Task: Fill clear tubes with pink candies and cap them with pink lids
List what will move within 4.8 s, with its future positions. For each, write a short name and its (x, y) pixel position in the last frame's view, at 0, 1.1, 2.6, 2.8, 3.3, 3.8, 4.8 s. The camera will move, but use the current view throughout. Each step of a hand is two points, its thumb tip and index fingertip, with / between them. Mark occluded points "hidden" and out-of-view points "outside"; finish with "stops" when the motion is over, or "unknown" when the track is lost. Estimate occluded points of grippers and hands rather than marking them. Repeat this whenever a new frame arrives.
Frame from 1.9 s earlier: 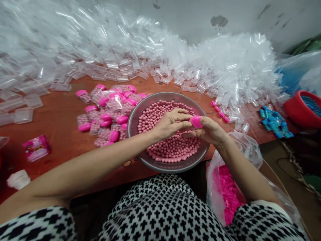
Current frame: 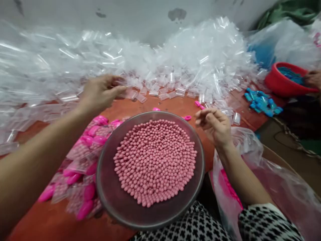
clear plastic tube: (120, 84) (184, 142) (173, 151) (173, 154) (167, 155) (160, 150) (164, 156)
pink flip lid: (188, 118) (205, 126) (187, 141) (179, 148) (172, 156) (166, 146) (171, 148)
left hand: (126, 89)/(126, 84) (189, 146)/(184, 138) (176, 160)/(178, 145) (177, 161)/(179, 152) (172, 159)/(177, 156) (168, 154)/(172, 150) (167, 154)/(174, 150)
right hand: (203, 113)/(199, 113) (204, 131)/(201, 124) (186, 146)/(179, 134) (180, 156)/(170, 147) (179, 160)/(159, 154) (170, 154)/(157, 143) (164, 150)/(160, 154)

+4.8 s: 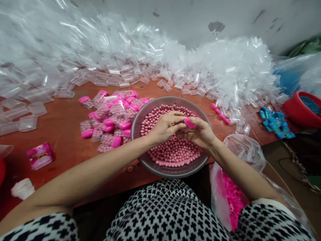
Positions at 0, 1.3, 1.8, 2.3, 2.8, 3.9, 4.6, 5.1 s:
bunch of clear plastic tubes: hidden hidden (172, 81) (177, 82) (175, 109) (175, 117) stops
clear plastic tube: hidden hidden hidden hidden hidden (191, 141) (196, 131) (195, 130)
pink flip lid: (225, 119) (225, 119) (225, 119) (225, 119) (225, 119) (225, 117) (215, 118) (217, 125)
left hand: (188, 125)/(192, 125) (166, 84)/(162, 83) unknown
right hand: (188, 119)/(181, 124) (198, 102)/(193, 103) (177, 82)/(185, 78) (182, 71)/(180, 69) (175, 124)/(178, 104) (227, 119)/(224, 118) (215, 119)/(215, 117) (215, 128)/(213, 120)

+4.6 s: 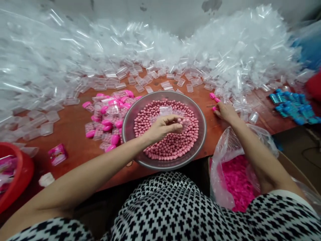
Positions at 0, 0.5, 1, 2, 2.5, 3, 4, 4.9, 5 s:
clear plastic tube: (183, 123) (182, 123) (176, 123) (172, 127) (172, 121) (174, 125) hidden hidden hidden
pink flip lid: (215, 108) (201, 114) (181, 122) (176, 126) (181, 118) (178, 121) hidden hidden hidden
left hand: (185, 127)/(186, 123) (183, 126)/(186, 122) (181, 126)/(186, 122) (178, 129)/(181, 130) (178, 122)/(181, 120) (177, 124)/(182, 120) unknown
right hand: (215, 110)/(216, 108) (201, 118)/(199, 110) (182, 125)/(179, 120) (178, 129)/(175, 127) (196, 117)/(190, 110) (177, 118)/(173, 121) (194, 107)/(192, 106) (211, 95)/(207, 95) (213, 94)/(212, 94)

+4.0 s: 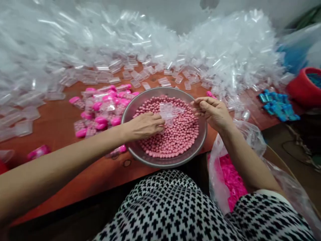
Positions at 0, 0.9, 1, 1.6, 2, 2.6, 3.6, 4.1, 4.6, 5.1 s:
clear plastic tube: hidden hidden hidden (187, 121) (191, 120) (184, 120) (181, 118) (183, 123) (119, 74) hidden
pink flip lid: (211, 95) (209, 93) (209, 93) (208, 98) (212, 105) (191, 117) (194, 114) (190, 119) (128, 72) hidden
right hand: (199, 103)/(196, 103) (210, 93)/(206, 93) (211, 92)/(210, 92) (209, 101)/(209, 95) (211, 103)/(211, 102) (191, 124)/(191, 115) (201, 122)/(197, 111) (189, 119)/(180, 120) (196, 104)/(186, 102) (191, 109)/(188, 107)

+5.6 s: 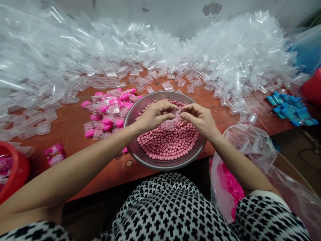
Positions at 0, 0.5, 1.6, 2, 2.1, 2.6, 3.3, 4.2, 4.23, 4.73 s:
clear plastic tube: (177, 113) hidden (183, 124) (183, 123) (183, 122) (185, 120) (179, 121) (177, 124) (177, 123) (180, 124)
pink flip lid: hidden hidden (202, 111) (203, 111) (204, 113) (194, 111) (184, 118) (182, 122) (182, 122) (189, 121)
left hand: (177, 117)/(179, 113) (166, 138)/(163, 144) (186, 124)/(182, 121) (187, 123)/(183, 119) (186, 122)/(183, 118) (184, 123)/(187, 118) (182, 126)/(185, 122) stops
right hand: (180, 114)/(180, 111) (215, 106)/(211, 107) (207, 109)/(205, 110) (204, 112)/(203, 112) (204, 114)/(204, 113) (193, 116)/(198, 112) (183, 127)/(192, 122) (182, 128)/(180, 125) (182, 127)/(180, 124) (198, 119)/(188, 114)

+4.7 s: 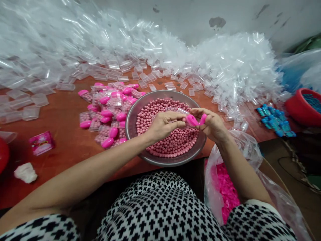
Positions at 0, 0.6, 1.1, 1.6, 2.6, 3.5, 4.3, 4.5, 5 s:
pink flip lid: (195, 120) (187, 117) hidden hidden hidden hidden hidden hidden hidden
clear plastic tube: hidden hidden hidden (170, 116) (178, 140) hidden (188, 133) (186, 130) (188, 128)
left hand: (188, 124)/(190, 120) (185, 120)/(188, 118) (137, 92)/(138, 87) (166, 117)/(171, 113) (177, 134)/(181, 129) (171, 140)/(170, 145) (188, 136)/(188, 130) (187, 132)/(186, 126) (191, 126)/(188, 124)
right hand: (205, 118)/(193, 114) (188, 112)/(180, 118) (196, 107)/(191, 108) (184, 116)/(183, 109) (176, 148)/(176, 152) (207, 117)/(203, 118) (187, 127)/(185, 114) (190, 126)/(185, 119) (197, 116)/(194, 109)

